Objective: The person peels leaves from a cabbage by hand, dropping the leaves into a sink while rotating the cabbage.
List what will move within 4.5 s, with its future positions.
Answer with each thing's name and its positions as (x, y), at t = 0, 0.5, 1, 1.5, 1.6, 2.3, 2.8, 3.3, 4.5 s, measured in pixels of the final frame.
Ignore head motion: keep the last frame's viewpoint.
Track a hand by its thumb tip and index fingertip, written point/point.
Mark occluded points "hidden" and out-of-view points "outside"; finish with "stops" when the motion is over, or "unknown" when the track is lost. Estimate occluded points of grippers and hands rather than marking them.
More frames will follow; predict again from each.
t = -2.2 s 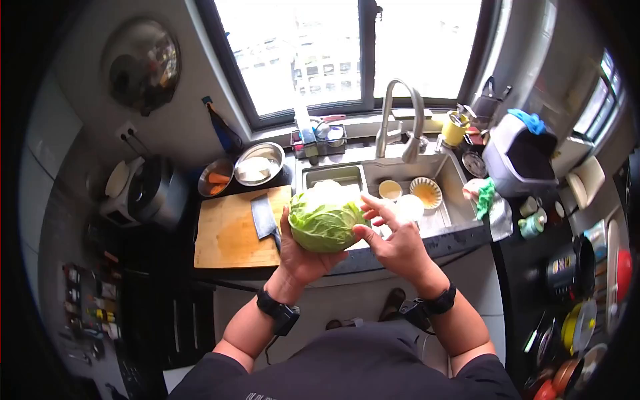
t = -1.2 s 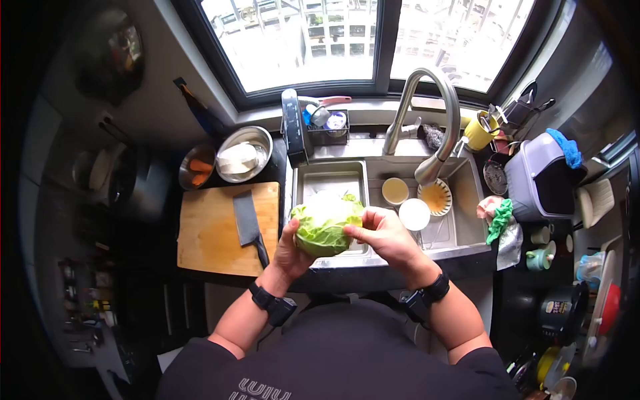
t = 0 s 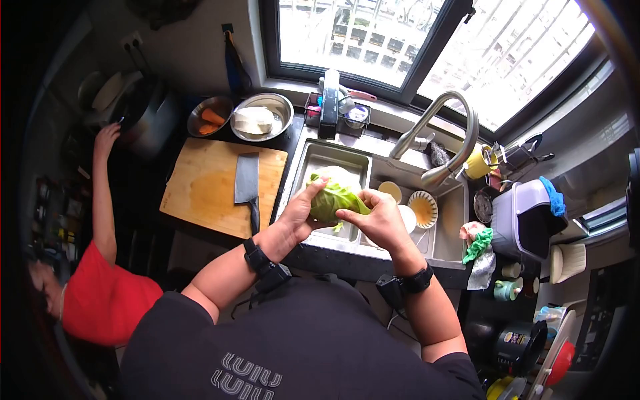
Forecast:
green cabbage head: (332, 198) (343, 214) (332, 214) (323, 208) (325, 207) (318, 188) (313, 181) (294, 172) (348, 196)
left hand: (322, 178)/(332, 183) (331, 185)/(350, 205) (327, 187)/(342, 200) (330, 196)/(328, 187) (334, 198)/(322, 188) (327, 185)/(307, 176) (320, 181)/(304, 174) (270, 155)/(300, 161) (328, 162)/(359, 178)
right hand: (339, 214)/(355, 208) (354, 197)/(358, 193) (334, 207)/(348, 191) (333, 223)/(353, 208) (332, 224)/(351, 211) (319, 212)/(328, 202) (314, 206)/(318, 201) (363, 201)/(369, 203) (370, 188)/(371, 177)

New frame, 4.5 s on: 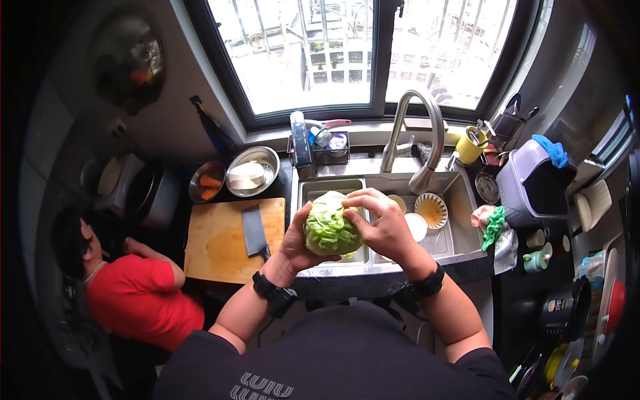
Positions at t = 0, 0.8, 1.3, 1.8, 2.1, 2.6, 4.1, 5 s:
green cabbage head: (332, 226) (338, 231) (341, 234) (331, 218) (329, 219) (340, 227) (318, 205) (316, 224)
left hand: (306, 202)/(341, 206) (316, 205)/(346, 213) (324, 210)/(351, 214) (321, 207)/(335, 201) (315, 206)/(332, 203) (331, 216)/(341, 213) (287, 194)/(325, 195) (305, 245)/(310, 203)
right hand: (347, 214)/(346, 203) (364, 225)/(355, 213) (348, 254)/(349, 236) (345, 239)/(355, 232) (345, 249)/(350, 244) (351, 253)/(351, 249) (346, 261)/(345, 258) (327, 236)/(336, 194)

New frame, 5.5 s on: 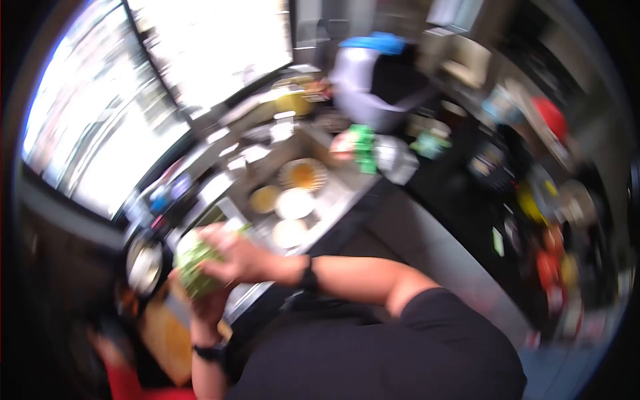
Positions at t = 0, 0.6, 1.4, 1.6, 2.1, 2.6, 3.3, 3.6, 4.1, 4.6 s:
green cabbage head: (199, 264) (249, 234) (236, 252) (206, 269) (200, 274) (188, 266) (196, 275) (202, 272) (210, 267) (217, 268)
large green cabbage leaf: hidden hidden hidden hidden (211, 243) (209, 260) (211, 254) (211, 251) (213, 247) (221, 250)
left hand: (174, 276)/(202, 251) (233, 222)/(249, 213) (238, 268)/(208, 236) (183, 281)/(200, 257) (187, 291)/(182, 264) (191, 279)/(168, 264) (181, 275)/(196, 258) (195, 272)/(198, 255) (205, 265)/(198, 255) (218, 264)/(204, 256)
right hand: (204, 268)/(199, 232) (269, 231)/(270, 219) (250, 244)/(247, 235) (211, 252)/(208, 243) (208, 246)/(199, 241) (201, 250)/(200, 246) (197, 284)/(191, 257) (207, 270)/(200, 252) (224, 252)/(209, 235) (235, 253)/(217, 240)

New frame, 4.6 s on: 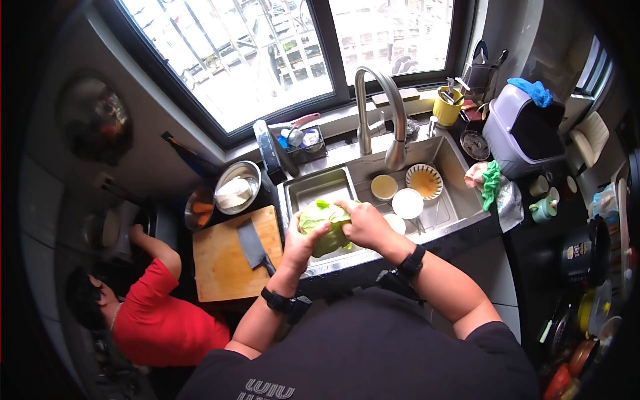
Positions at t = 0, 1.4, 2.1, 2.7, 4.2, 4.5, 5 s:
green cabbage head: (322, 227) (307, 226) (281, 236) (294, 242) (301, 233) (300, 227) (303, 225)
large green cabbage leaf: (335, 213) (352, 218) (319, 218) hidden hidden hidden hidden
left hand: (327, 224)/(313, 210) (294, 220)/(304, 211) (253, 225)/(282, 219) (278, 226)/(309, 226) (284, 217)/(314, 217) (271, 210)/(310, 206) (281, 222)/(306, 207)
right hand: (348, 222)/(335, 202) (358, 218)/(351, 211) (308, 247)/(284, 203) (318, 260)/(313, 241) (328, 250)/(320, 232) (323, 256)/(305, 201) (328, 257)/(316, 225)

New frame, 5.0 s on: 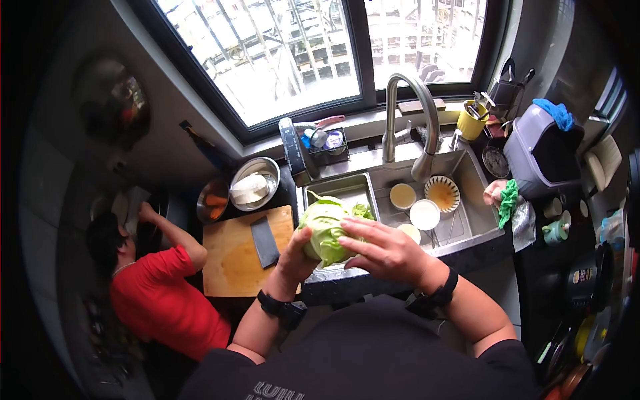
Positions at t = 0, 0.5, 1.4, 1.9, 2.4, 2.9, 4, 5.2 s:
green cabbage head: (328, 231) (337, 242) (340, 246) (341, 245) (347, 210) (352, 233) (335, 242) (304, 250)
green cabbage leaf: hidden hidden (377, 216) (408, 216) (393, 183) (386, 197) (377, 195) (336, 225)
left hand: (305, 226)/(330, 212) (345, 274)/(320, 213) (349, 276)/(333, 214) (349, 279)/(328, 217) (363, 235)/(332, 195) (336, 219)/(355, 224) (318, 242)/(336, 227) (295, 268)/(293, 226)
right hand: (351, 267)/(344, 234) (351, 261)/(350, 209) (374, 238)/(370, 222) (364, 225)/(365, 218) (358, 182)/(364, 182) (361, 194)/(366, 191) (358, 213)/(358, 216) (348, 230)/(344, 218)

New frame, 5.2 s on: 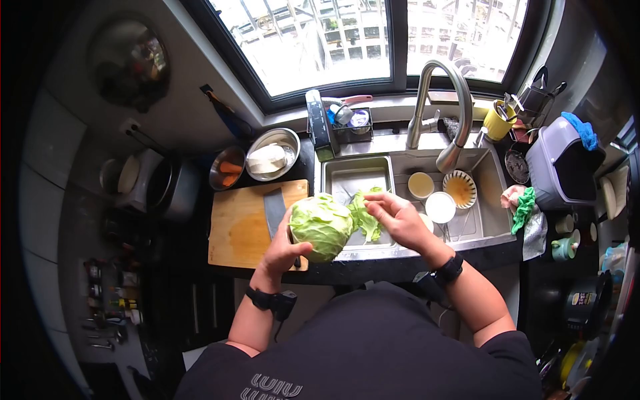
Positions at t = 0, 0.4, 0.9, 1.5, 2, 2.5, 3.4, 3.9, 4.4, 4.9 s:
green cabbage head: (320, 227) (341, 240) (342, 238) (356, 233) (352, 233) (351, 228) (343, 218) (345, 222) (343, 230) (338, 231)
left hand: (310, 246)/(311, 201) (334, 265)/(338, 204) (332, 244)/(342, 205) (344, 213)/(359, 216) (345, 215)/(358, 209) (343, 215)/(354, 207) (326, 203)/(343, 198) (329, 207)/(345, 201) (334, 220)/(340, 208) (321, 218)/(337, 213)
right hand: (368, 212)/(365, 199) (350, 244)/(340, 218) (356, 221)/(352, 209) (359, 213)/(362, 208) (357, 213)/(360, 209) (362, 200)/(367, 200) (359, 222)/(367, 193) (371, 212)/(366, 189) (366, 220)/(355, 208) (358, 220)/(353, 210)

